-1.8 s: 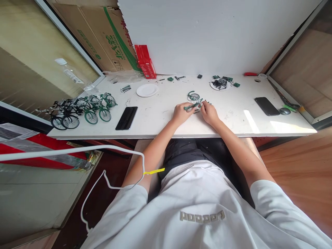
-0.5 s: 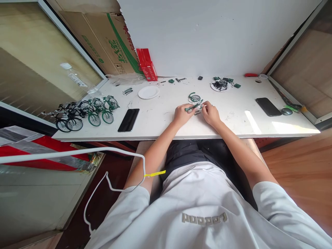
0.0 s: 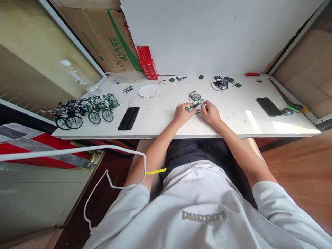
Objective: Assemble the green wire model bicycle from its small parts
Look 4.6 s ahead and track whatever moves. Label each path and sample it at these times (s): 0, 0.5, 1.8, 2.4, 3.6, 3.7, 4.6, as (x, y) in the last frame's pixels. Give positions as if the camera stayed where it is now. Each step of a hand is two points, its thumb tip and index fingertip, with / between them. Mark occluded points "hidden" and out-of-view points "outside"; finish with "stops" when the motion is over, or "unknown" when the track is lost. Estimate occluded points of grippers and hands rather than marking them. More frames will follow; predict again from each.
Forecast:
right hand: (201, 105)/(202, 107) (201, 106)/(201, 110) (201, 103)/(201, 109) (207, 98)/(204, 106) (201, 103)/(201, 108) stops

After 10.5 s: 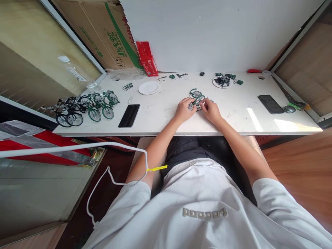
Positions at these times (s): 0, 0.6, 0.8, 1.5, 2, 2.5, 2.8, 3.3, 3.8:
left hand: (193, 106)/(196, 103) (193, 106)/(195, 103) (193, 106)/(196, 103) (193, 106)/(196, 103) (194, 107)/(196, 103) (196, 108)/(196, 106) (197, 106)/(196, 106) (199, 104)/(196, 103) (199, 102)/(196, 102)

